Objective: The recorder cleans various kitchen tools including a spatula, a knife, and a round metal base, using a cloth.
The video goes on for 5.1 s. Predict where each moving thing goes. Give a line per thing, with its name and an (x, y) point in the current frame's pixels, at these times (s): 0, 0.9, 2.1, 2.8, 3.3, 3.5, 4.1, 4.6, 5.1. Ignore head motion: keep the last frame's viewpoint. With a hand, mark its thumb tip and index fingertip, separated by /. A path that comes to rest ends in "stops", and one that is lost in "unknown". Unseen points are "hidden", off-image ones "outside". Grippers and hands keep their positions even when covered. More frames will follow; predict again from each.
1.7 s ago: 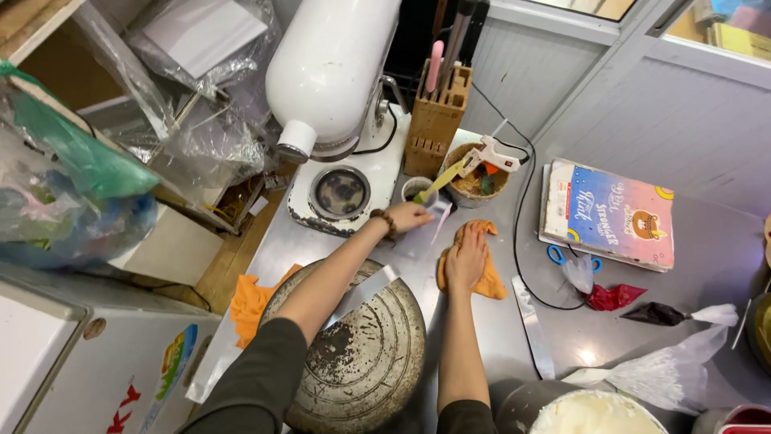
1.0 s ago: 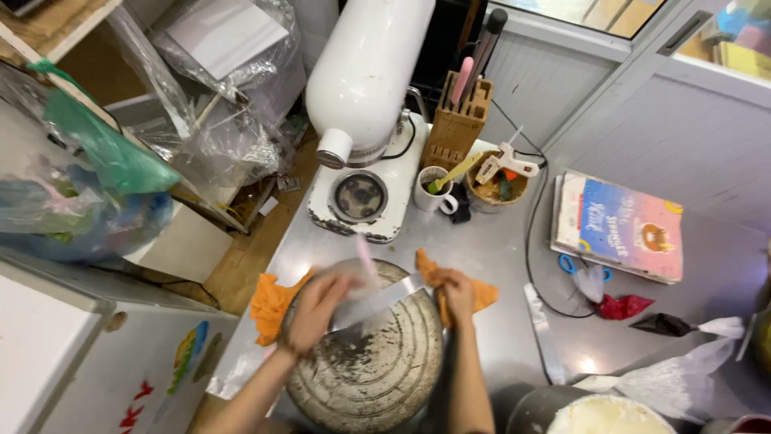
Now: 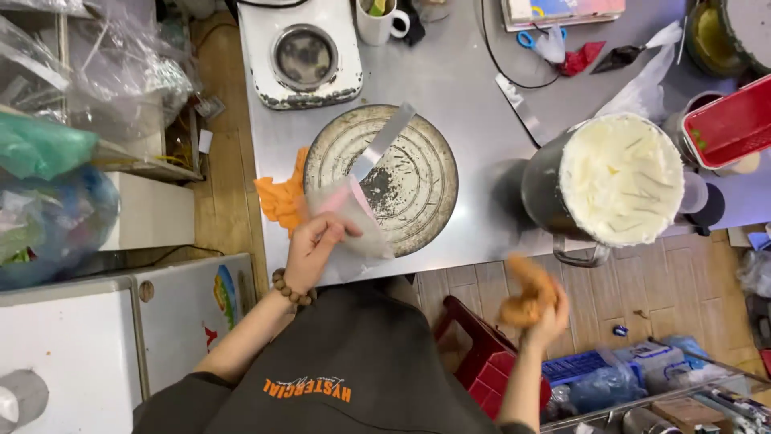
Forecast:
clear plastic scraper with pink edge: (352, 221) (430, 228) (499, 284) (542, 314) (555, 332) (561, 339) (578, 361) (586, 341) (580, 283)
crumpled orange cloth: (528, 295) (406, 280) (429, 258) (452, 256) (502, 278) (486, 259) (536, 329) (552, 309) (533, 306)
left hand: (340, 226)/(353, 233) (418, 243)/(407, 238) (424, 273)/(414, 271) (533, 281)/(516, 274) (509, 286)/(496, 268) (483, 266)/(489, 261) (553, 342)/(564, 322) (573, 339)/(555, 311) (555, 303)/(542, 297)
right hand: (547, 297)/(552, 282) (453, 296)/(435, 275) (525, 279)/(516, 271) (537, 301)/(543, 300) (531, 290)/(524, 290) (535, 293)/(531, 289) (572, 325)/(580, 324) (603, 302)/(599, 310) (574, 291)/(564, 295)

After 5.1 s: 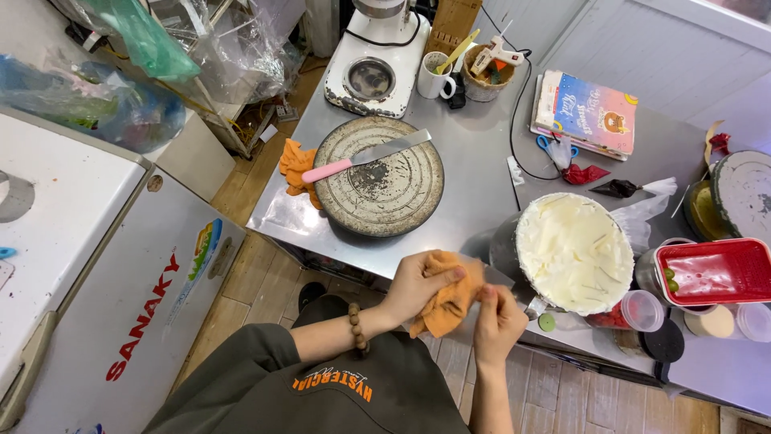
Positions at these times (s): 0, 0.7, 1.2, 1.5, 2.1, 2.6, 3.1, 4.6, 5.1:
clear plastic scraper with pink edge: (494, 283) (535, 318) (496, 291) (470, 296) (526, 282) (496, 272) (560, 311) (423, 334) (517, 270)
crumpled orange cloth: (448, 295) (446, 253) (444, 280) (435, 276) (440, 316) (447, 327) (415, 236) (441, 291) (453, 314)
left hand: (460, 272)/(454, 273) (414, 226)/(450, 220) (423, 246)/(447, 249) (444, 261)/(457, 268) (451, 299)/(465, 294) (470, 293)/(476, 294) (386, 256)/(406, 221) (453, 281)/(453, 264) (456, 310)/(458, 304)
right hand: (485, 286)/(478, 294) (573, 318)/(551, 325) (523, 287)/(505, 299) (486, 282)/(483, 290) (564, 285)/(542, 295) (523, 276)/(506, 287) (606, 315)/(578, 320) (472, 286)/(460, 282) (559, 277)/(532, 291)

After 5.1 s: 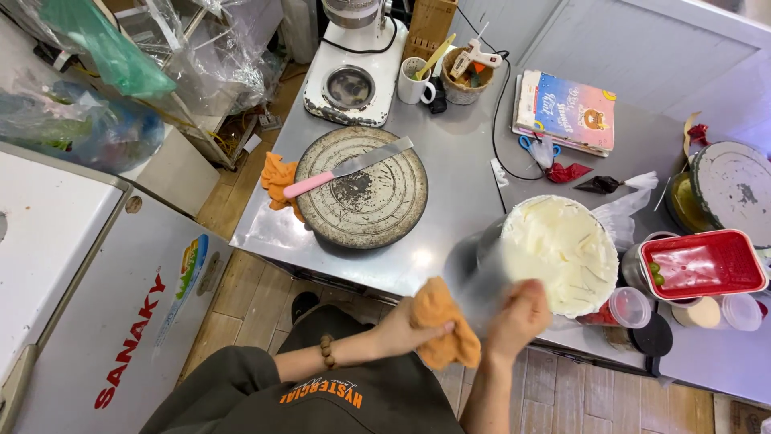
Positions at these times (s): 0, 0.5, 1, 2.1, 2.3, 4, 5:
clear plastic scraper with pink edge: (504, 280) (504, 352) (531, 335) (455, 279) (462, 235) hidden hidden
crumpled orange cloth: (443, 325) (426, 246) (426, 246) (426, 246) (426, 246) (524, 219) (501, 321)
metal mixing bowl of cream: (554, 257) (554, 257) (546, 254) (463, 105) stops
long steel spatula: (500, 183) (500, 183) (500, 183) (500, 183) (500, 183) (575, 308) (632, 247)
left hand: (445, 324)/(447, 317) (444, 310)/(434, 258) (505, 303)/(503, 297) (451, 179)/(434, 154) (429, 232)/(427, 216) (539, 208)/(545, 196) (514, 315)/(526, 309)
right hand: (545, 285)/(519, 300) (548, 361)/(533, 351) (550, 350)/(542, 332) (471, 273)/(466, 269) (477, 236)/(472, 232) (520, 362)/(522, 367) (558, 297)/(562, 296)

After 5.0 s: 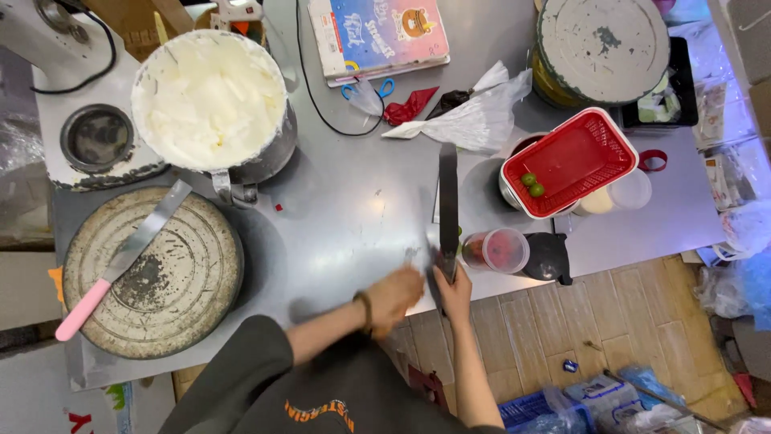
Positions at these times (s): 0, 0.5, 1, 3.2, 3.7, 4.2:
crumpled orange cloth: (383, 328) (387, 306) (369, 250) (395, 190) (418, 294) (138, 392)
long steel spatula: (448, 223) (476, 316) (455, 315) hidden hidden (377, 276)
left hand: (393, 317)/(406, 300) (406, 293)/(413, 285) (384, 237)/(380, 246) (400, 180)/(407, 167) (447, 323)/(468, 317) (131, 376)/(129, 373)
right hand: (436, 268)/(442, 262) (452, 348)/(457, 332) (442, 355)/(446, 341) unknown

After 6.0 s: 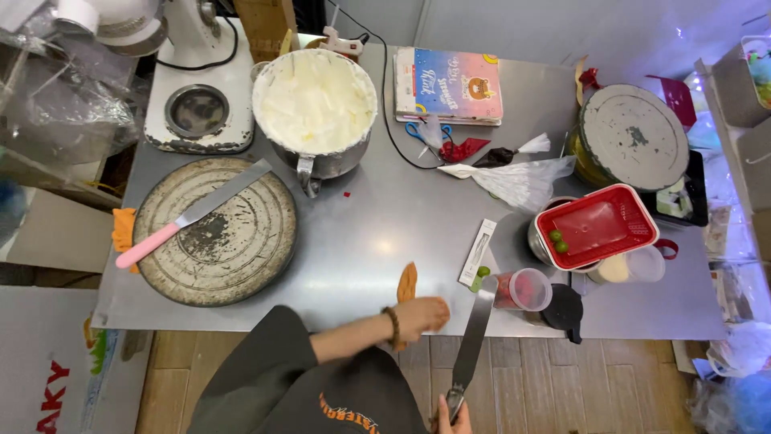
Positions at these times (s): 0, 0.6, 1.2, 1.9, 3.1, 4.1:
crumpled orange cloth: (407, 289) (230, 362) (44, 290) outside stops
orange cloth: (124, 231) (124, 231) (124, 231) (92, 232) outside outside
long steel spatula: hidden (420, 246) (342, 240) stops
pink-handled spatula: (193, 213) (193, 213) (193, 213) (183, 230) (102, 285) (102, 285)
left hand: (432, 313)/(443, 316) (248, 330)/(250, 315) (107, 257)/(87, 253) (118, 245)/(109, 238) outside/(1, 265) outside

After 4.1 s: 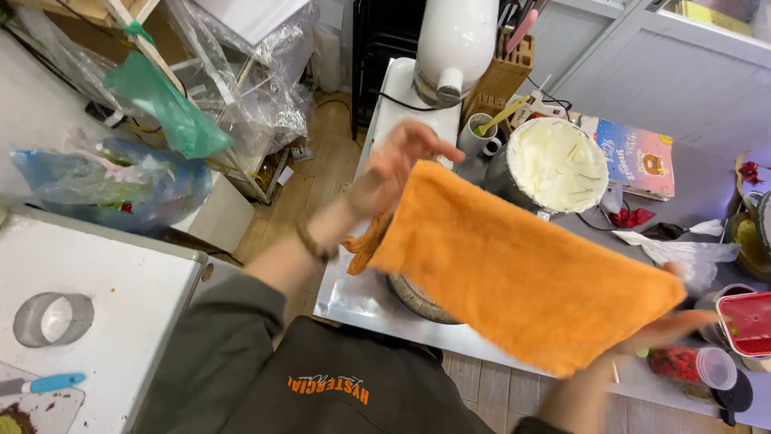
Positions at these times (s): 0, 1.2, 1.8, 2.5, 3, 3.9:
orange cloth: (518, 271) (431, 268) (392, 275) stops
orange cloth: (361, 247) (376, 232) (390, 265) (397, 285) (392, 254) (431, 237)
left hand: (389, 184)/(428, 170) (368, 243)/(366, 233) (387, 297)/(382, 240) (348, 287)/(366, 245) (277, 212)/(339, 215) (341, 197)/(343, 199)
right hand: (684, 318)/(628, 295) (466, 281)/(482, 266) (404, 273)/(404, 259) (470, 252)/(452, 254) (487, 276)/(467, 267) (538, 249)/(550, 248)

